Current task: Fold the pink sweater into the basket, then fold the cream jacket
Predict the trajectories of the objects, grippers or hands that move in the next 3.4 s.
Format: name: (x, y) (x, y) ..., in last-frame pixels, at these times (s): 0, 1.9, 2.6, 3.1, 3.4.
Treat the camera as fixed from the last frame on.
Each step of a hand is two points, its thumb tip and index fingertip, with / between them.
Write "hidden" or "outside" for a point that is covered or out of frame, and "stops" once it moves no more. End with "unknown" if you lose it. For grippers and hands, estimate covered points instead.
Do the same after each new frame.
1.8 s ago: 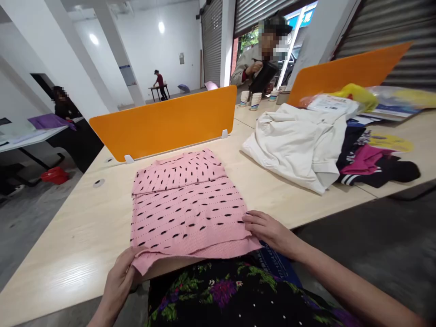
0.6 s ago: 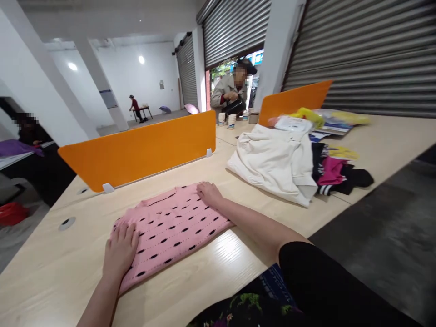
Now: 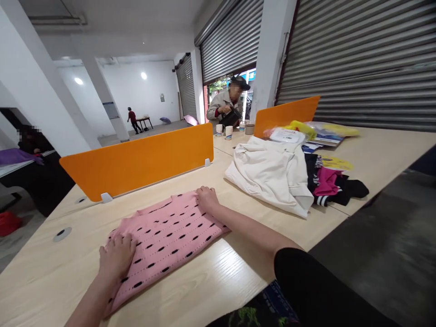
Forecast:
pink sweater with black dashes: (166, 238) (186, 237) (136, 270) (150, 284) (147, 288)
left hand: (133, 241)/(130, 239) (176, 248)/(170, 234) unknown
right hand: (196, 197)/(195, 194) (213, 214)/(216, 213) (105, 257)/(115, 251) (135, 263)/(134, 247) (120, 267)/(117, 255)

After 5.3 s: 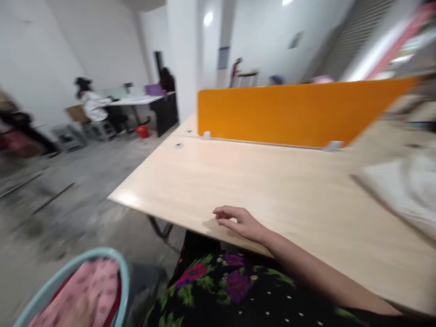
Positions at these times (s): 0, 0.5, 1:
right hand: (221, 222)/(215, 216) (318, 216)/(314, 215) unknown

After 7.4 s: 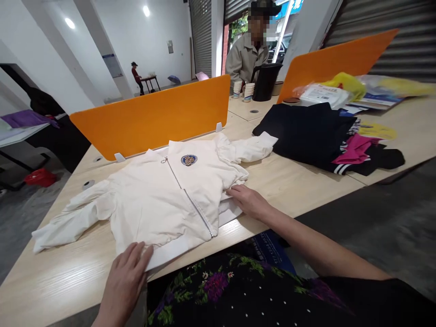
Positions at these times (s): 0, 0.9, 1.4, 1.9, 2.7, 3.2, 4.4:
cream zip jacket: (174, 200) (177, 206) (173, 202) (178, 208) (178, 209) stops
left hand: (143, 267)/(153, 250) (167, 235)/(166, 218) (159, 228)/(158, 215) (207, 223)/(207, 203) (207, 223)/(206, 204) (182, 187)/(178, 176) (104, 171)/(100, 172)
right hand: (235, 197)/(227, 198) (217, 219)/(207, 203) (229, 184)/(223, 180) (246, 133)/(246, 133) (191, 176)/(190, 167) (187, 172)/(189, 168) (178, 178)/(176, 172)

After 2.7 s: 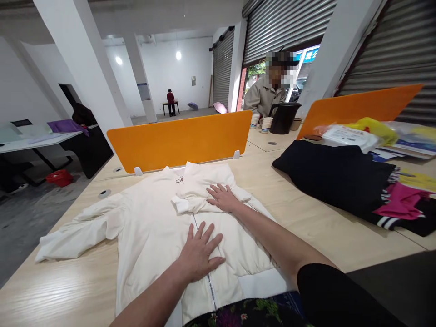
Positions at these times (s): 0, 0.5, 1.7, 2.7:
left hand: (224, 260)/(223, 235) (196, 210)/(193, 198) (127, 183)/(122, 183) (156, 205)/(151, 196)
right hand: (207, 199)/(206, 189) (203, 195)/(204, 190) (193, 200)/(191, 193) (174, 190)/(176, 178)

